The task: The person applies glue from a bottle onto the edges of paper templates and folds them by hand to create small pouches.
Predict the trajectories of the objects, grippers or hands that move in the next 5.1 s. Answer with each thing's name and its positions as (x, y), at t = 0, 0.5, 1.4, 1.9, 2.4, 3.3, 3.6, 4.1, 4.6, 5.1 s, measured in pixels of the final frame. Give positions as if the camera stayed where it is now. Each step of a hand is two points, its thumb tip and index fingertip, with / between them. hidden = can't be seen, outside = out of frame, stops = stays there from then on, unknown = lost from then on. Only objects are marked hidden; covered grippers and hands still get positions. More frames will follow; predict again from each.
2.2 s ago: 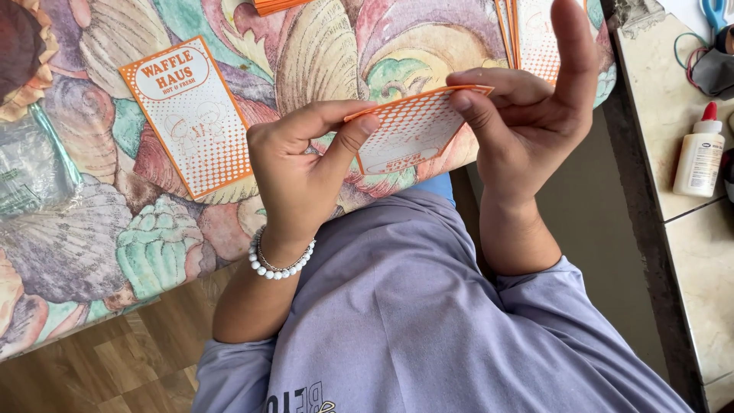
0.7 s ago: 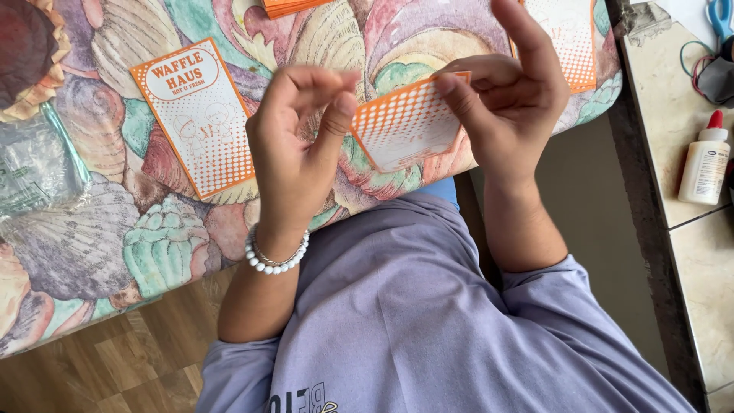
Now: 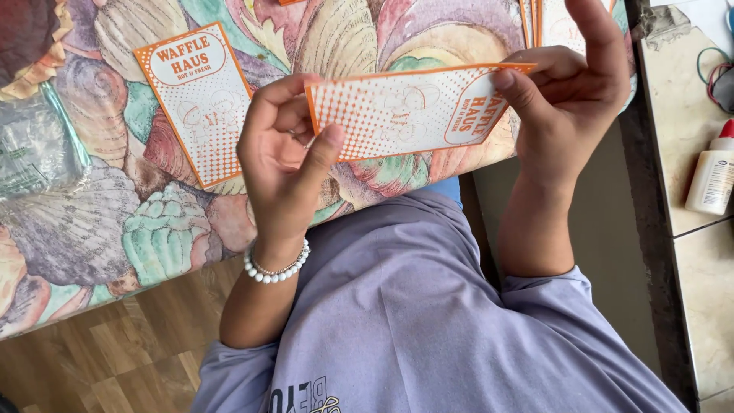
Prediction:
orange and white Waffle Haus paper pouch: (413, 111) (421, 126) (411, 116) (406, 116) (410, 111) outside outside hidden hidden hidden
orange and white Waffle Haus paper template: (200, 106) (200, 106) (200, 106) (200, 106) (200, 106) (208, 101) (201, 102) (153, 105) (184, 94) (218, 118)
left hand: (338, 127)/(312, 85) (341, 108)/(332, 107) (376, 163)/(367, 110) (378, 169)/(367, 110) (384, 159)/(370, 106) (240, 146)/(160, 110) (230, 148)/(139, 98) (184, 148)/(107, 105) (161, 140)/(109, 102) (143, 144)/(106, 125)
right hand: (497, 70)/(584, 3) (508, 80)/(602, 14) (425, 75)/(430, 55) (419, 109)/(409, 67) (497, 82)/(502, 44) (612, 32)/outside (564, 66)/(603, 33) (344, 125)/(340, 107) (240, 170)/(218, 141) (269, 145)/(228, 114)

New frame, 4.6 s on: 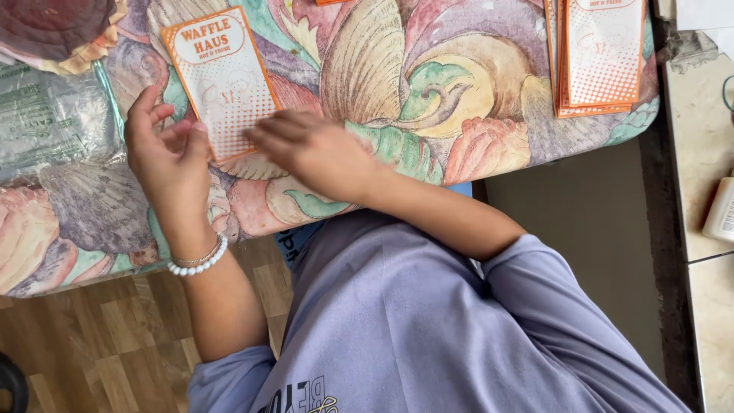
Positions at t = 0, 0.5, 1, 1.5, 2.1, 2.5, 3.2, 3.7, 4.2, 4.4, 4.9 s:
orange and white Waffle Haus paper template: (224, 86) (253, 109) (409, 78) (435, 84) (439, 80) (435, 77) (434, 72) (434, 73) (433, 75) (429, 67) (430, 68)
white glue bottle with red cap: (723, 206) (723, 206) (723, 206) (723, 206) outside outside (518, 146) (496, 139) (514, 144) (504, 168) (474, 190)
left hand: (195, 127)/(154, 89) (181, 129)/(151, 108) (388, 127)/(392, 82) (394, 128)/(432, 91) (420, 109)/(456, 85) (405, 122)/(436, 101) (407, 148)/(430, 101) (406, 149)/(430, 102) (414, 149)/(433, 99) (420, 142)/(432, 92) (417, 140)/(433, 91)
right hand: (264, 161)/(247, 132) (294, 140)/(260, 107) (480, 90)/(535, 50) (525, 100)/(566, 53) (700, 193)/outside (733, 217)/outside (520, 145)/(546, 140) (488, 133)/(514, 132) (503, 144)/(533, 125) (490, 174)/(522, 153) (458, 199)/(487, 182)

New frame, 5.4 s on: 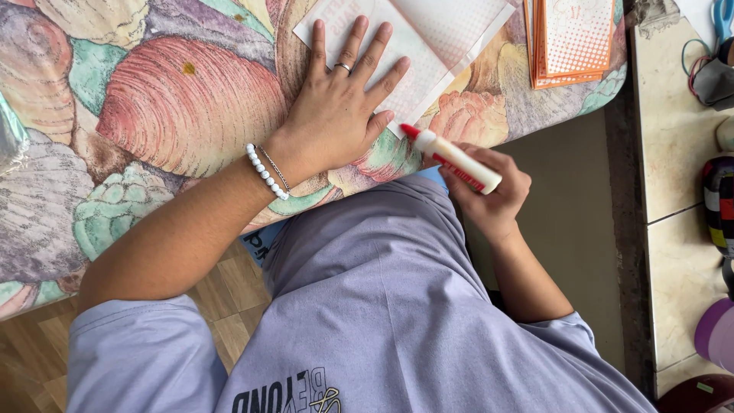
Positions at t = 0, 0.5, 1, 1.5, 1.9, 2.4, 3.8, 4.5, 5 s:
orange and white Waffle Haus paper template: (405, 32) (403, 33) (403, 35) (403, 32) (399, 39) (395, 64) stops
white glue bottle with red cap: (458, 163) (454, 165) (462, 163) (491, 131) (564, 107) (576, 134) (490, 171) (468, 182) (443, 199)
left hand: (394, 118)/(409, 60) (394, 116)/(409, 60) (395, 116)/(409, 60) (395, 115)/(410, 59) (357, 91)/(391, 71) (404, 132)/(420, 99) (388, 143)/(396, 103) (381, 136)/(394, 108) (385, 133)/(397, 116)
right hand: (444, 171)/(471, 154) (439, 176)/(468, 158) (445, 176)/(473, 154) (473, 139)/(502, 126) (549, 110)/(570, 102) (554, 138)/(577, 134) (470, 180)/(494, 166) (452, 192)/(481, 174) (431, 210)/(452, 193)

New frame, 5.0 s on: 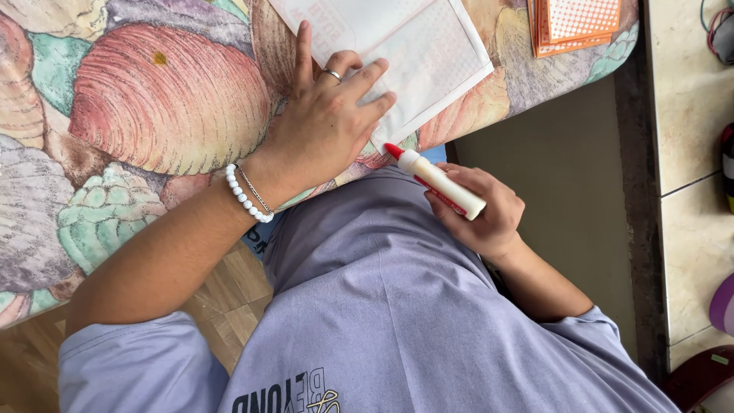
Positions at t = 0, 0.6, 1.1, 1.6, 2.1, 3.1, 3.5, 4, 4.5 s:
orange and white Waffle Haus paper template: (380, 39) (379, 41) (378, 40) (378, 40) (381, 39) (370, 65) (346, 94) (351, 94) (331, 109)
white glue bottle with red cap: (442, 185) (462, 172) (440, 188) (489, 153) (516, 134) (705, 125) (695, 99) (702, 100) (702, 100)
left hand: (378, 117)/(390, 98) (375, 121)/(390, 100) (375, 119)/(389, 98) (374, 121)/(390, 99) (374, 122)/(392, 98) (390, 110)/(411, 84) (396, 124)/(385, 74) (402, 111)/(391, 72) (397, 142)/(374, 84)
right hand: (430, 197)/(452, 177) (448, 178)/(476, 162) (428, 197)/(449, 177) (473, 156)/(501, 143) (501, 139)/(534, 125) (704, 130)/(726, 136) (711, 109)/(711, 118) (411, 136)/(492, 63) (413, 136)/(483, 58)

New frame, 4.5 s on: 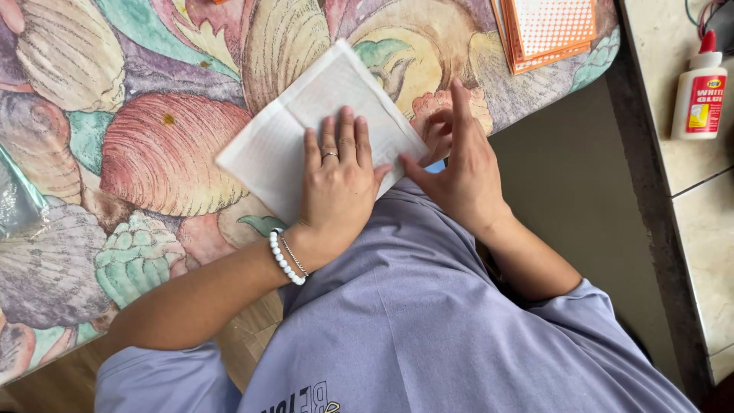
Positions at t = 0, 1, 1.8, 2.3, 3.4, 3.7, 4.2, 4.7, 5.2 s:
left hand: (389, 166)/(361, 116) (371, 153)/(381, 113) (348, 88)/(343, 64) (352, 73)/(344, 58) (348, 50)/(344, 60) (346, 43)/(333, 67) (348, 51)/(344, 50) (331, 97)/(368, 68) (333, 101)/(360, 65)
right hand: (403, 160)/(457, 85) (434, 136)/(448, 120) (372, 99)/(377, 23) (376, 88)/(359, 4) (378, 78)/(356, 1) (414, 84)/(414, 17) (376, 73)/(357, 11) (374, 66)/(359, 10) (374, 64)/(360, 15)

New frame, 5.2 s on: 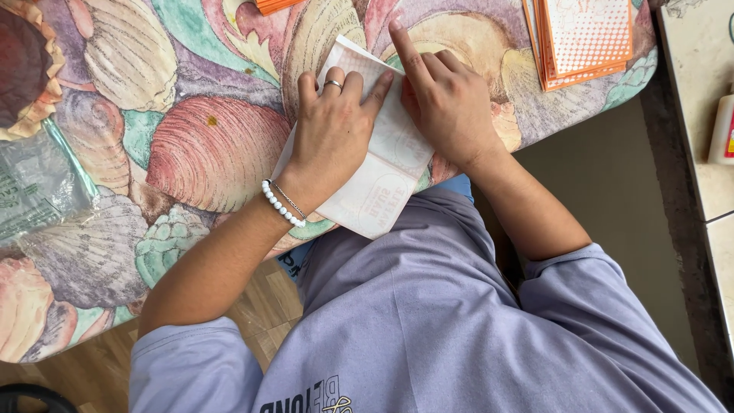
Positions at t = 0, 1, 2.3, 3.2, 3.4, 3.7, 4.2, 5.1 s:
orange and white Waffle Haus paper template: (359, 138) (358, 138) (354, 134) (388, 113) (393, 102) (396, 106) (385, 108) (366, 183)
left hand: (364, 108)/(392, 75) (345, 94)/(301, 71) (226, 133)/(206, 136) (311, 131)/(260, 133) (320, 98)/(283, 113) (343, 138)/(295, 119) (343, 131)/(301, 117) (320, 156)/(258, 186)
right hand: (406, 73)/(396, 27) (415, 86)/(410, 23) (421, 126)/(435, 81) (438, 149)/(472, 102) (446, 130)/(493, 81) (424, 63)/outside (355, 93)/(350, 0) (425, 122)/(477, 35)

